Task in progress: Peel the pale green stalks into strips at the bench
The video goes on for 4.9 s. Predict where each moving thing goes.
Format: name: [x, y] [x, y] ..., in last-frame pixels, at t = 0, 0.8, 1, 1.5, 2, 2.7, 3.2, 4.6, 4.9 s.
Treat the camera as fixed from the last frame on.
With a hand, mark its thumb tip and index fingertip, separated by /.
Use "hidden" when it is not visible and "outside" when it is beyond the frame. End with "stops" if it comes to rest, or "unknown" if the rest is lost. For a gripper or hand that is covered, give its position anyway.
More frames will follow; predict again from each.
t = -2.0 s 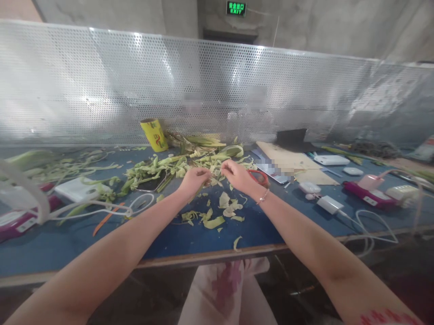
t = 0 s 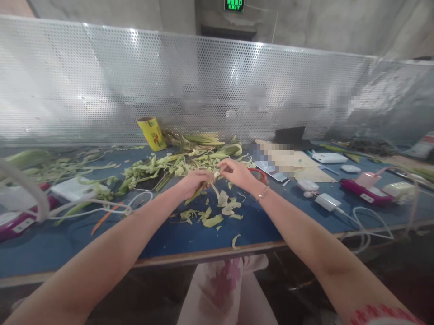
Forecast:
pale green husk stalk: [209, 182] [209, 180] [208, 180] [209, 179] [209, 181] [214, 175] [211, 175] [209, 180] [209, 180]
left hand: [216, 179]/[213, 179] [216, 176]/[211, 175] [216, 175]/[212, 173] [217, 175]/[217, 170] [218, 175]/[214, 174] [218, 177]/[216, 174] [214, 171]/[213, 172] stops

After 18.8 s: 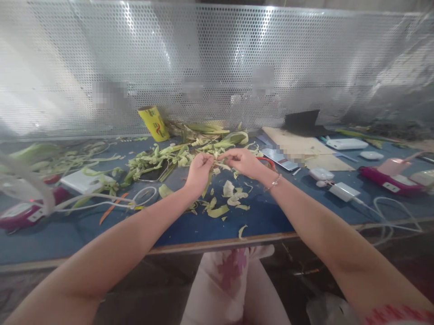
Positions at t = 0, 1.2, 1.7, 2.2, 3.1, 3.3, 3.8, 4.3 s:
left hand: [213, 157]/[213, 160] [213, 157]/[212, 159] [216, 156]/[213, 160] [223, 162]/[219, 164] [221, 160]/[215, 160] stops

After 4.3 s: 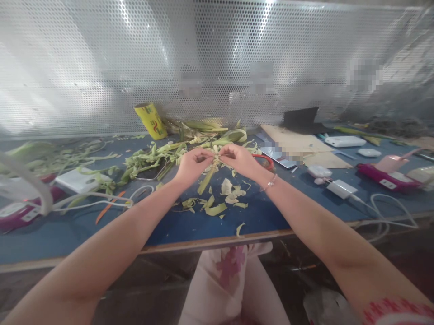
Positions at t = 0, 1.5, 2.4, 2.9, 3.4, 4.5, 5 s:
pale green husk stalk: [212, 170] [212, 165] [214, 165] [213, 162] [212, 161] [213, 164] [214, 165]
left hand: [216, 159]/[213, 157] [215, 153]/[211, 158] [209, 153]/[210, 159] [208, 153]/[207, 161] [207, 155]/[205, 162] [214, 158]/[212, 158] [214, 159]/[214, 159]
right hand: [220, 158]/[220, 158] [218, 162]/[215, 165] [216, 163]/[214, 163] [216, 163]/[217, 165] stops

